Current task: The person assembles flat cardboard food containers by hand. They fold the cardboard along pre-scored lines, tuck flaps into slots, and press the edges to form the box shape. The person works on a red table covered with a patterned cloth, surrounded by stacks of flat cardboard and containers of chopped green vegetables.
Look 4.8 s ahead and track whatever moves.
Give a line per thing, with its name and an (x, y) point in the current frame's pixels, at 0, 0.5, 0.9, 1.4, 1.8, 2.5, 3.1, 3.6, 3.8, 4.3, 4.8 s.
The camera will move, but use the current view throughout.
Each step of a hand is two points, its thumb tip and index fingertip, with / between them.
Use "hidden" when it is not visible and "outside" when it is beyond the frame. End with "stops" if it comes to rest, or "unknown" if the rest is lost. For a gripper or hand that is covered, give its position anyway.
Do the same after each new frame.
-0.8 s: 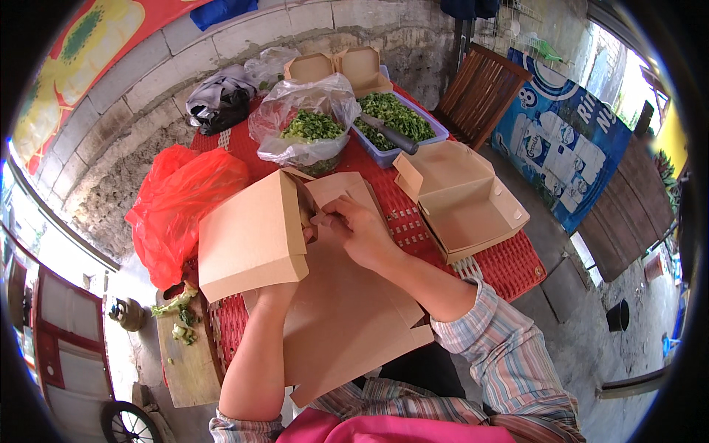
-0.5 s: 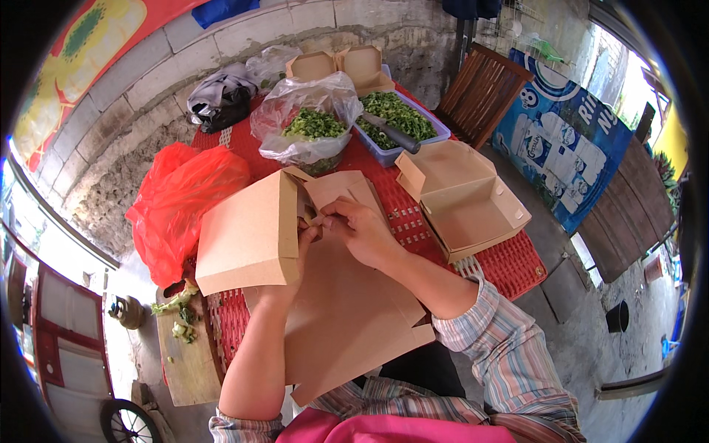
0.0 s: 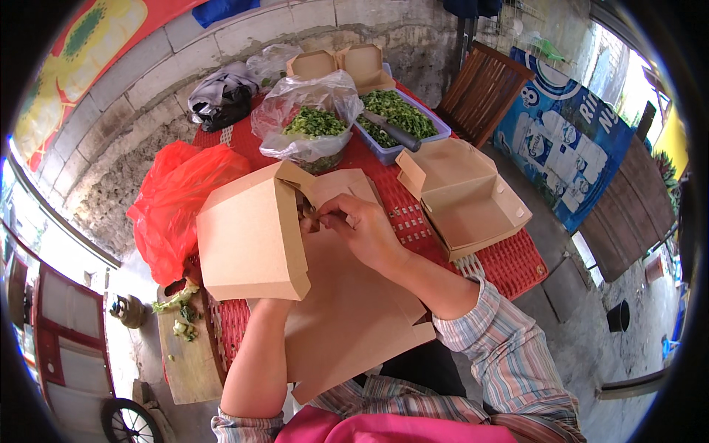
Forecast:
brown cardboard food box: (257, 233) (258, 228) (256, 254) (266, 254) (238, 241) (237, 238) (259, 258) (260, 255) (258, 254) (258, 255) (246, 264)
left hand: (303, 229)/(295, 221) (296, 229)/(290, 218) (312, 228)/(296, 222) (297, 224)/(277, 212) (268, 231)/(243, 199) (239, 216)/(238, 210) (297, 248)/(289, 234) (296, 243)/(285, 225) (294, 234)/(285, 216) (298, 238)/(288, 221) (292, 243)/(285, 225)
right hand: (327, 219)/(322, 214) (324, 224)/(321, 218) (327, 226)/(324, 217) (331, 228)/(329, 212) (318, 236)/(280, 215) (326, 235)/(286, 215) (328, 215)/(325, 202) (328, 207)/(329, 204) (325, 212)/(325, 208) (326, 215)/(328, 207) (322, 220)/(323, 214)

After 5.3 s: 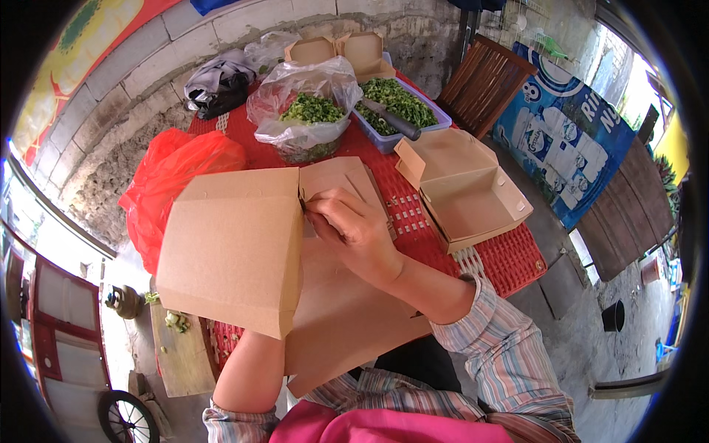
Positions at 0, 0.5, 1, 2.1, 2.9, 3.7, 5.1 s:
brown cardboard food box: (233, 246) (287, 266) (283, 266) (279, 211) (280, 229) (245, 242) (255, 244)
left hand: (288, 235)/(278, 217) (296, 231)/(283, 212) (300, 233)/(284, 214) (267, 219)/(271, 214) (303, 213)/(295, 211) (302, 213)/(293, 208) (295, 222)/(300, 205)
right hand: (314, 219)/(314, 206) (324, 213)/(322, 181) (328, 203)/(330, 184) (314, 224)/(317, 198) (323, 206)/(322, 198) stops

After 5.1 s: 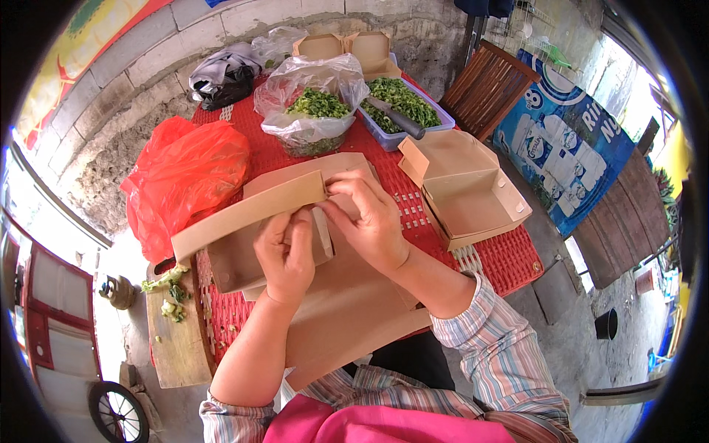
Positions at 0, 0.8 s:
brown cardboard food box: (260, 233) (310, 218)
left hand: (301, 213)/(307, 195) (279, 201)/(272, 165)
right hand: (326, 201)/(332, 191) (358, 171)/(367, 122)

